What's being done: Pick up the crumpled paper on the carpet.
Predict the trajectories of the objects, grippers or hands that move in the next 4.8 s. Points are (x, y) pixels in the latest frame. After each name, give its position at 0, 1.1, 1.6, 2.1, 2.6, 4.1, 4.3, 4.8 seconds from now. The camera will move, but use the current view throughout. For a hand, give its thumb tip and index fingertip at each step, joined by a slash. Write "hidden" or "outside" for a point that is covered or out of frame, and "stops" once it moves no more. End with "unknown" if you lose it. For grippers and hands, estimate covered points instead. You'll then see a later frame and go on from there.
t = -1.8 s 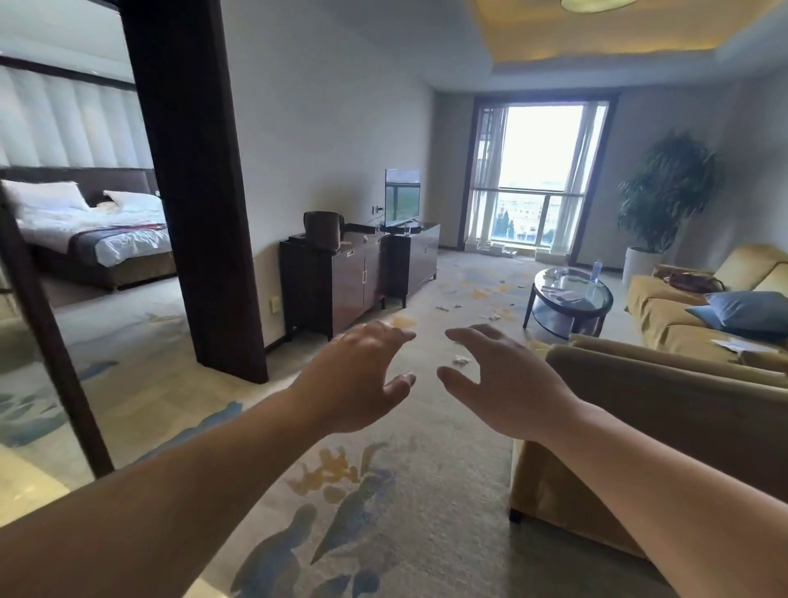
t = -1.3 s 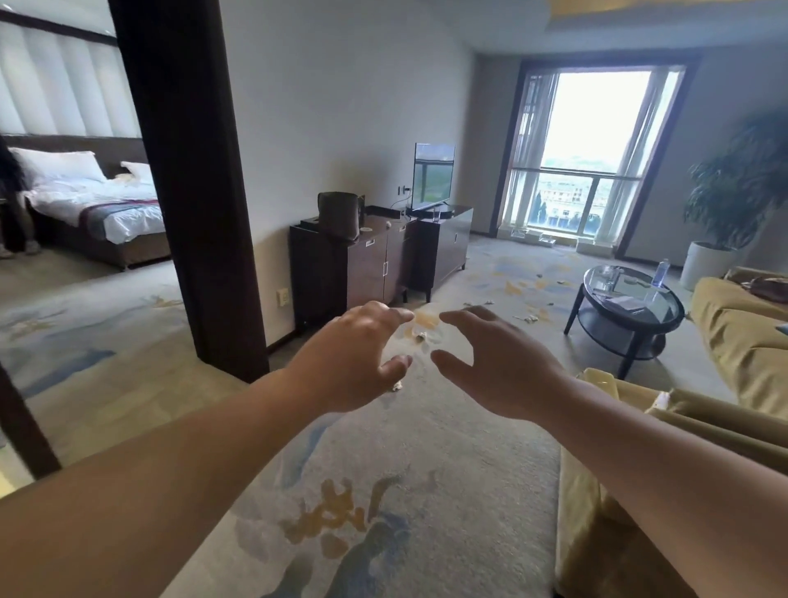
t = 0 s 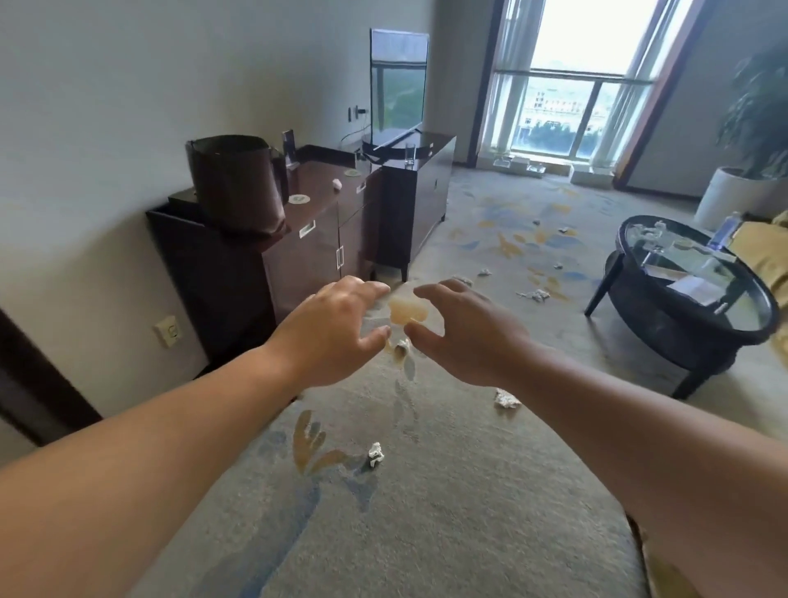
crumpled white paper wad: (376, 455) (376, 455) (376, 455) (380, 453) (384, 419) hidden hidden (428, 334)
left hand: (391, 323)/(388, 279) (386, 341)/(385, 327) (385, 419)/(384, 404) (376, 461)/(382, 451) (382, 416)/(381, 417) (407, 331)/(412, 328) (406, 343)/(413, 342) (428, 334)/(428, 332)
right hand: (404, 320)/(413, 283) (388, 340)/(395, 328) (385, 407)/(391, 395) (384, 424)/(389, 412) (395, 406)/(400, 394) (431, 321)/(434, 316) (432, 331)/(434, 325) (442, 334)/(445, 328)

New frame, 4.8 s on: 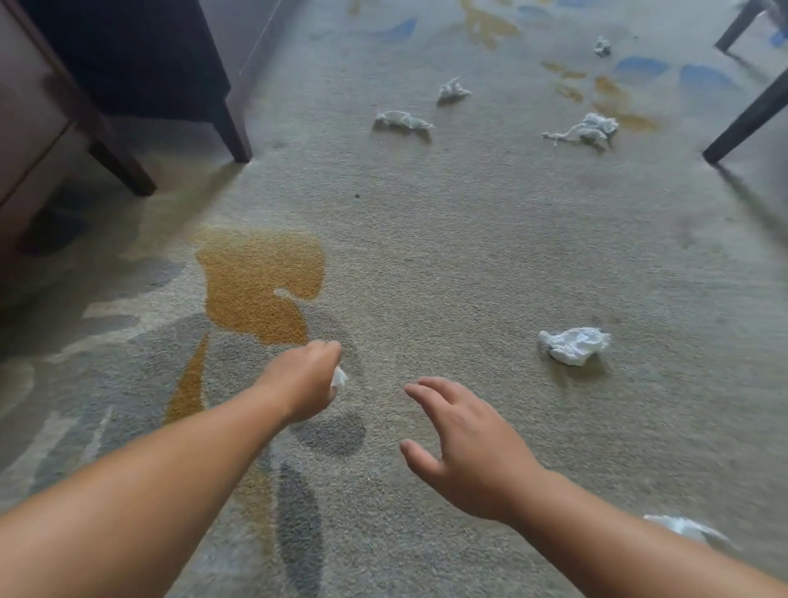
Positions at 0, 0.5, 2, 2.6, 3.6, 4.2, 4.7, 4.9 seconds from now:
crumpled white paper wad: (337, 377) (530, 388) (463, 346) hidden hidden hidden hidden hidden
crumpled white tissue: (574, 344) (574, 344) (557, 344) (602, 157) hidden hidden hidden hidden
left hand: (336, 375)/(333, 369) (515, 380)/(513, 382) (451, 345)/(447, 339) (505, 131)/(458, 155) unknown
right hand: (396, 438)/(401, 376) (578, 483)/(585, 428) (565, 357)/(558, 354) (583, 158)/(617, 193) unknown

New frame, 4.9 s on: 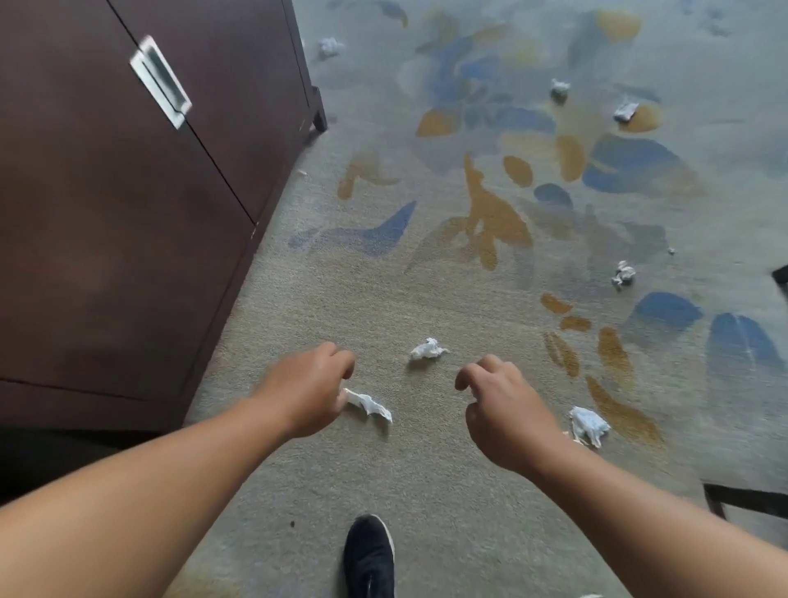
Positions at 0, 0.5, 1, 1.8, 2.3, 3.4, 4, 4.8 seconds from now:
crumpled white paper wad: hidden hidden hidden (460, 355) (477, 352) (481, 344) (553, 283) (765, 59)
crumpled white tissue: hidden (447, 389) (461, 377) (539, 402) hidden hidden hidden hidden
long twisted white tissue: (367, 404) (367, 404) (397, 378) hidden hidden hidden hidden hidden
crumpled tissue with torn tail: (586, 427) (586, 427) (586, 427) (586, 427) (570, 426) (523, 399) (663, 338) outside
left hand: (345, 379)/(348, 370) (368, 405)/(377, 389) (391, 371)/(392, 373) (455, 350)/(454, 352) (474, 346)/(473, 348) (483, 343)/(474, 342) (552, 278)/(551, 291) (769, 63)/(758, 58)
right hand: (476, 392)/(454, 377) (451, 389)/(436, 379) (464, 377)/(450, 369) (547, 401)/(535, 385) (575, 433)/(578, 410) (528, 384)/(526, 389) (665, 324)/(675, 324) outside

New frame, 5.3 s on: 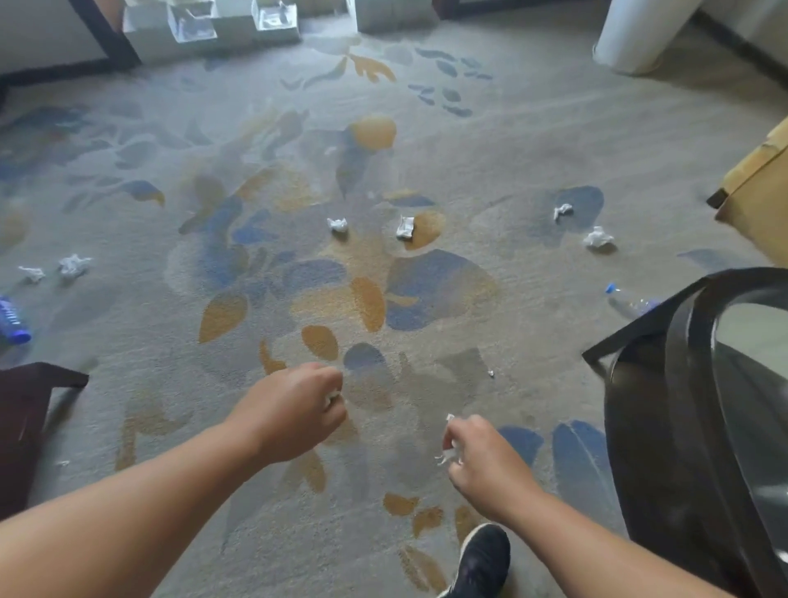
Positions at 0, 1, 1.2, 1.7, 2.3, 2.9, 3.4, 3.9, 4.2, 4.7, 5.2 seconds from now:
crumpled white paper wad: (332, 397) (390, 348) (395, 342) (392, 340) (388, 327) (373, 259) (444, 89) (515, 17) outside (641, 62) hidden
small crumpled paper ball: (454, 425) (452, 416) (457, 408) (479, 375) (468, 352) (458, 285) (549, 142) (614, 75) (652, 64) (708, 119) (655, 190)
left hand: (340, 390)/(323, 402) (394, 346)/(387, 349) (399, 340)/(392, 343) (396, 338)/(389, 340) (392, 323)/(385, 328) (379, 256)/(371, 262) (450, 89)/(439, 89) (522, 11)/(508, 18) outside/(556, 2) (648, 61)/(637, 65) (603, 159)/(609, 166)
right hand: (451, 453)/(445, 447) (449, 429)/(444, 416) (461, 407)/(457, 400) (484, 377)/(484, 370) (468, 355)/(468, 352) (448, 284)/(458, 295) (536, 142)/(552, 155) (598, 78)/(613, 84) (639, 63)/(653, 72) (698, 116)/(700, 127) (647, 189)/(648, 192)

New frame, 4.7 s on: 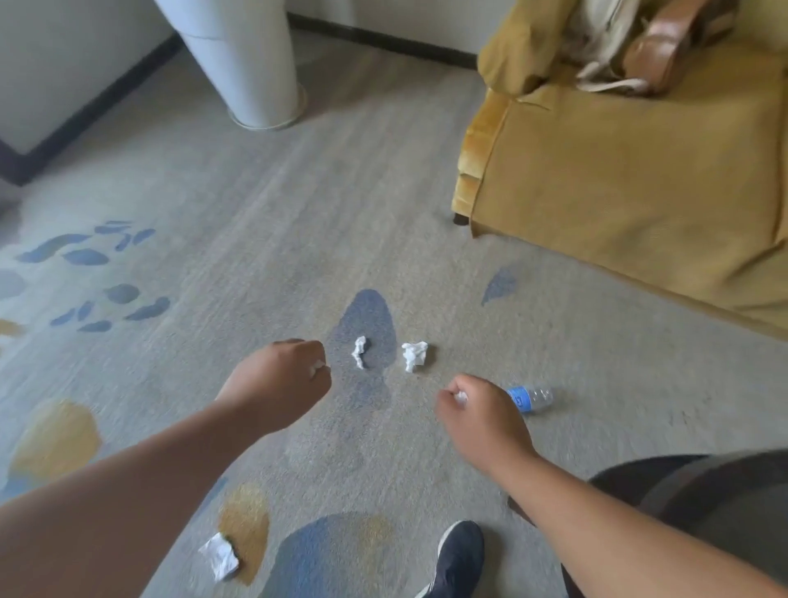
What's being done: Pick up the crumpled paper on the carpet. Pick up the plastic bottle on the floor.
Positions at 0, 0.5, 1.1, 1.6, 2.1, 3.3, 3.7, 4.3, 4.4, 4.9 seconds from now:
crumpled white paper wad: (316, 366) hidden hidden hidden (426, 342) (440, 337) (429, 341) (397, 300) (383, 281) outside
small crumpled paper ball: (461, 397) (443, 367) (427, 359) (440, 361) hidden hidden hidden hidden hidden hidden
clear plastic bottle with light blue cap: (520, 399) (520, 399) (520, 399) (520, 399) (520, 399) (520, 399) (514, 405) (452, 314) (447, 296) (308, 99)
left hand: (323, 359)/(315, 372) (361, 345)/(373, 342) (362, 356)/(371, 345) (422, 365)/(427, 342) (420, 343)/(422, 344) (450, 327)/(448, 328) (438, 331)/(435, 331) (401, 289)/(403, 290) (388, 272)/(393, 269) outside
right hand: (443, 391)/(460, 411) (433, 364)/(439, 375) (419, 356)/(423, 364) (431, 356)/(438, 365) (440, 346)/(443, 357) (470, 327)/(477, 316) (501, 418)/(485, 386) (434, 311)/(459, 289) (425, 292)/(452, 270) (238, 69)/(311, 13)

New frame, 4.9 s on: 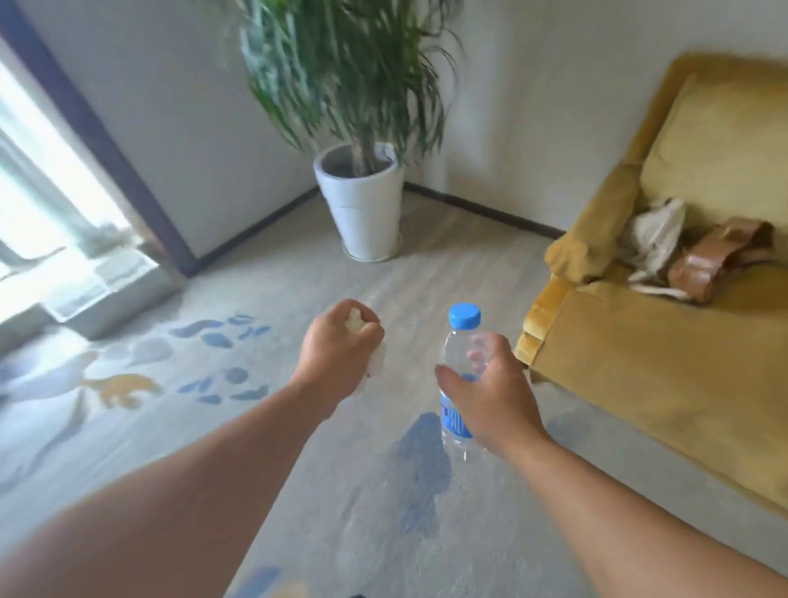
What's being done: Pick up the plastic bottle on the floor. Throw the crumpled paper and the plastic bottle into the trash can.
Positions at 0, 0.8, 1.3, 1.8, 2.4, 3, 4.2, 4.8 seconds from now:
crumpled white paper wad: (366, 342) outside hidden hidden hidden hidden hidden hidden

